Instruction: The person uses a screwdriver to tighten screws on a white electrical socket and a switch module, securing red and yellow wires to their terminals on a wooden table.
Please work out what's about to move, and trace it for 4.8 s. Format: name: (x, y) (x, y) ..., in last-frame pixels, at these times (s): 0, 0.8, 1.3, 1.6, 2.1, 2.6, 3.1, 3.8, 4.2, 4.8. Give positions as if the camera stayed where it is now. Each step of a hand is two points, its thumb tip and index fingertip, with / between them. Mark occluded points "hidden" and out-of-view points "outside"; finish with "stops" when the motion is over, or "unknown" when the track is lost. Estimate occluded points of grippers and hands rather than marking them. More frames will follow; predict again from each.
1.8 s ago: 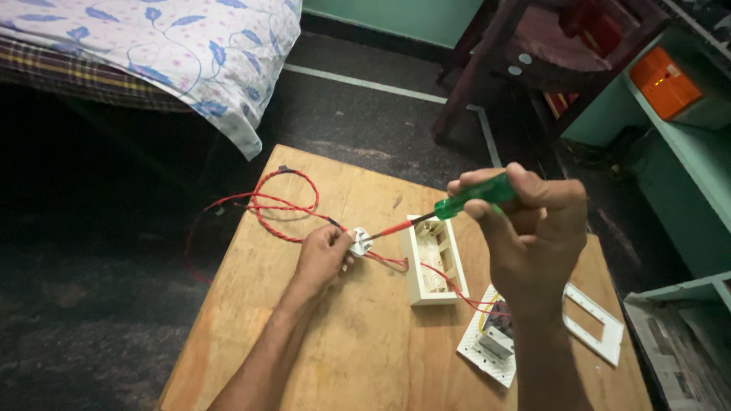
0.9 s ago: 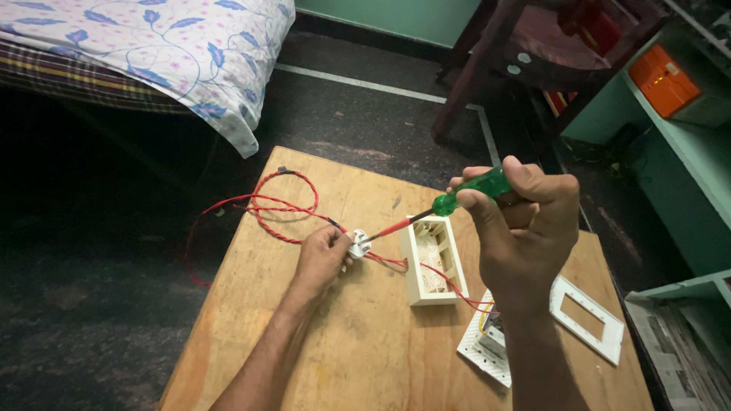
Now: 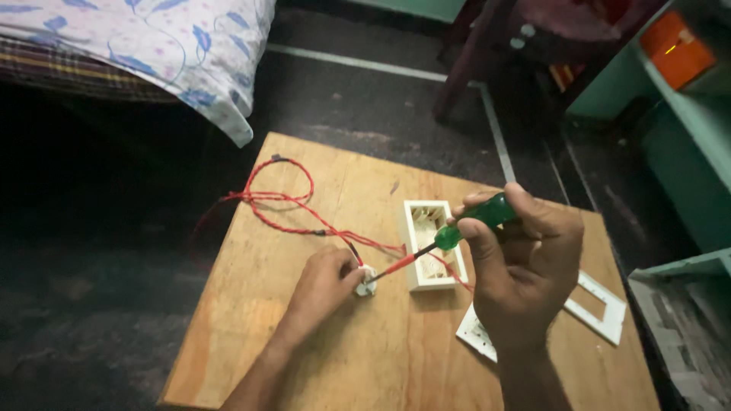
green-handled screwdriver: (443, 240) (417, 215) (398, 211) (398, 213) (391, 212) (393, 201) (398, 213) (416, 204) stops
left hand: (362, 272)/(349, 272) (360, 289)/(348, 262) stops
right hand: (467, 227)/(510, 199) (449, 196)/(492, 173) (422, 194)/(453, 163) (416, 193)/(456, 166) (410, 194)/(438, 163) (416, 188)/(433, 152) (409, 189)/(429, 157) (381, 224)/(378, 213) (388, 232)/(381, 221) (375, 236)/(381, 215)

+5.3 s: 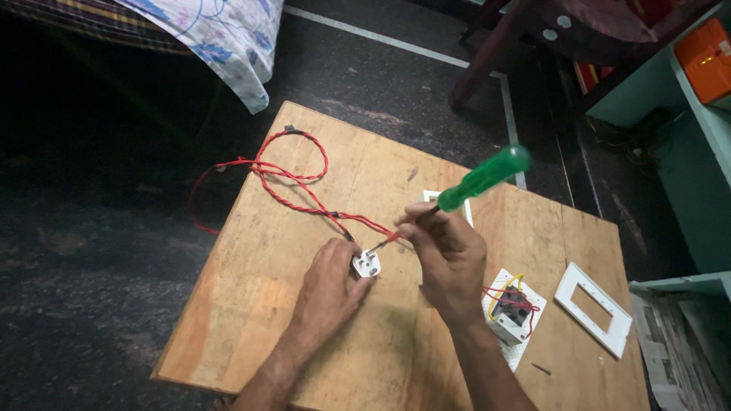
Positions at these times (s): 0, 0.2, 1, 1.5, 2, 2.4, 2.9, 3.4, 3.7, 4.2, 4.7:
green-handled screwdriver: (447, 202) (451, 191) (446, 203) (472, 195) (436, 204) (438, 208) (419, 211) (416, 206) (437, 208) (418, 208) (423, 201)
right hand: (407, 225)/(411, 208) (410, 228)/(412, 207) (415, 231)/(407, 214) (422, 225)/(424, 215) (398, 231)/(400, 219) (393, 231)/(406, 223) (389, 238)/(382, 228) (384, 236)/(387, 219) (388, 229)/(392, 215) (387, 238)/(388, 210) (389, 238)/(388, 222)

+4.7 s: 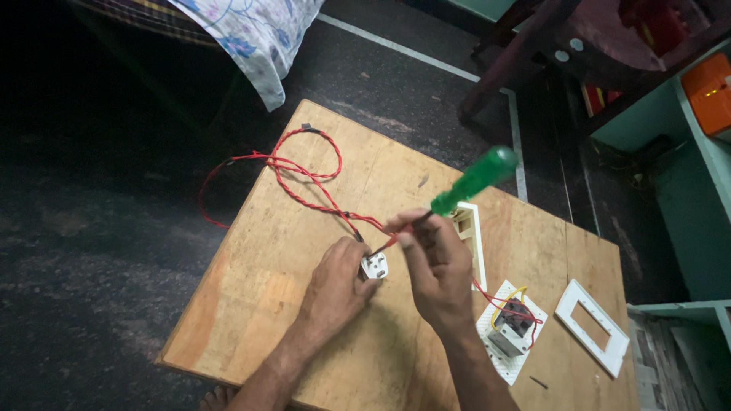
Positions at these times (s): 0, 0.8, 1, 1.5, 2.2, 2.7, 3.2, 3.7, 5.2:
green-handled screwdriver: (440, 205) (500, 225) (488, 206) (426, 220) (510, 233) (470, 230) (466, 224) (468, 224) (451, 223)
left hand: (376, 282)/(367, 253) (381, 281)/(367, 242) (379, 281)/(370, 248) (373, 301)/(379, 266) (380, 288)/(368, 247) (380, 289)/(369, 259) stops
right hand: (403, 239)/(403, 223) (447, 237)/(445, 221) (467, 246)/(455, 238) (422, 250)/(413, 248) (469, 246)/(472, 231) (436, 243)/(436, 231) (434, 238)/(434, 228) (434, 238)/(434, 227) (410, 239)/(411, 229)

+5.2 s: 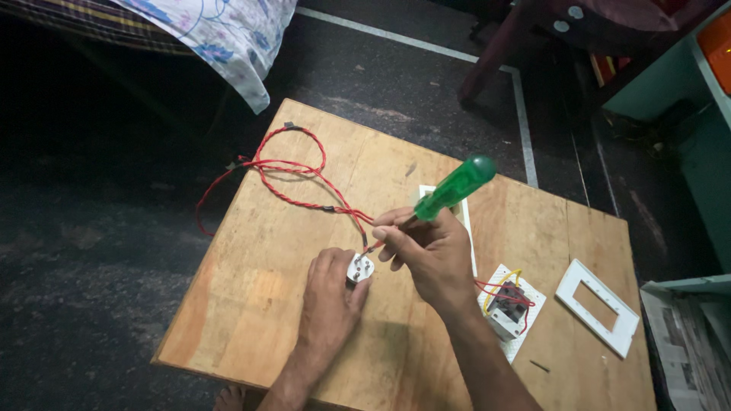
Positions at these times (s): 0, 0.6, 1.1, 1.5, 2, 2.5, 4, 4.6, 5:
green-handled screwdriver: (425, 210) (413, 196) (413, 199) (414, 198) (419, 195) (396, 202) (410, 202) stops
right hand: (384, 229)/(386, 219) (388, 230)/(383, 212) (384, 230)/(380, 219) (384, 230)/(382, 225) (377, 228)/(382, 213) (383, 225)/(393, 194) (440, 180)/(459, 154) (429, 184)/(455, 157) (425, 173)/(468, 156)

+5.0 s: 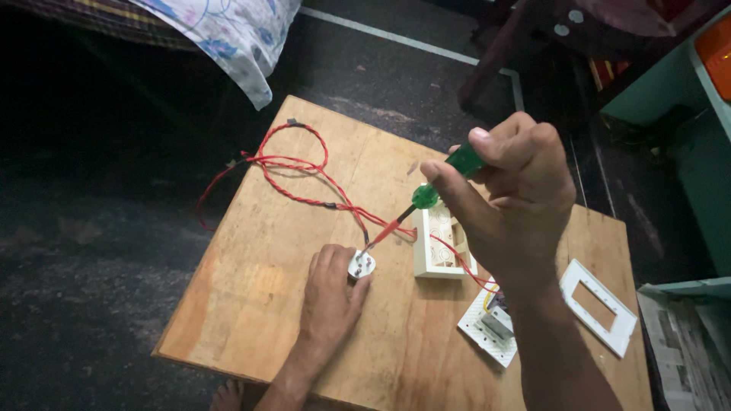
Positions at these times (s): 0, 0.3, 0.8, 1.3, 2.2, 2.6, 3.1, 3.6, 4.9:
right hand: (434, 167)/(477, 151) (433, 171)/(474, 150) (438, 178)/(474, 154) (428, 174)/(474, 156) (430, 175)/(476, 158) (441, 173)/(483, 150) (433, 171)/(479, 151) (430, 179)/(467, 150) (425, 181)/(475, 151)

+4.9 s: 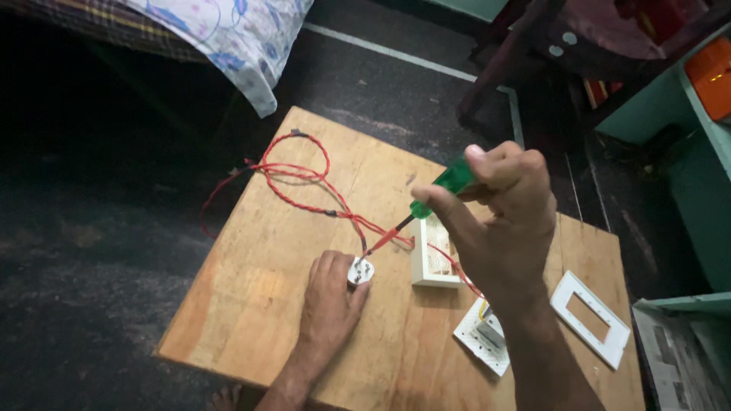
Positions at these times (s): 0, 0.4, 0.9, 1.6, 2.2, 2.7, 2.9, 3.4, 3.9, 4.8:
green-handled screwdriver: (418, 209) (411, 207) (419, 206) (409, 210) (424, 210) (440, 214) (435, 213) (433, 212) (434, 225) (432, 227)
left hand: (366, 285)/(354, 263) (366, 283)/(354, 260) (367, 284)/(354, 261) (367, 283)/(355, 260) (367, 285)/(354, 260) (365, 282)/(353, 262) (365, 282)/(353, 261) (365, 281)/(353, 260) (358, 277)/(358, 247) (355, 277)/(362, 253)
right hand: (422, 190)/(469, 163) (426, 194)/(464, 164) (425, 183)/(472, 162) (421, 196)/(460, 165) (438, 195)/(493, 153) (454, 207)/(513, 164) (452, 206)/(506, 166) (455, 205)/(503, 166) (472, 209)/(509, 194) (468, 203)/(490, 202)

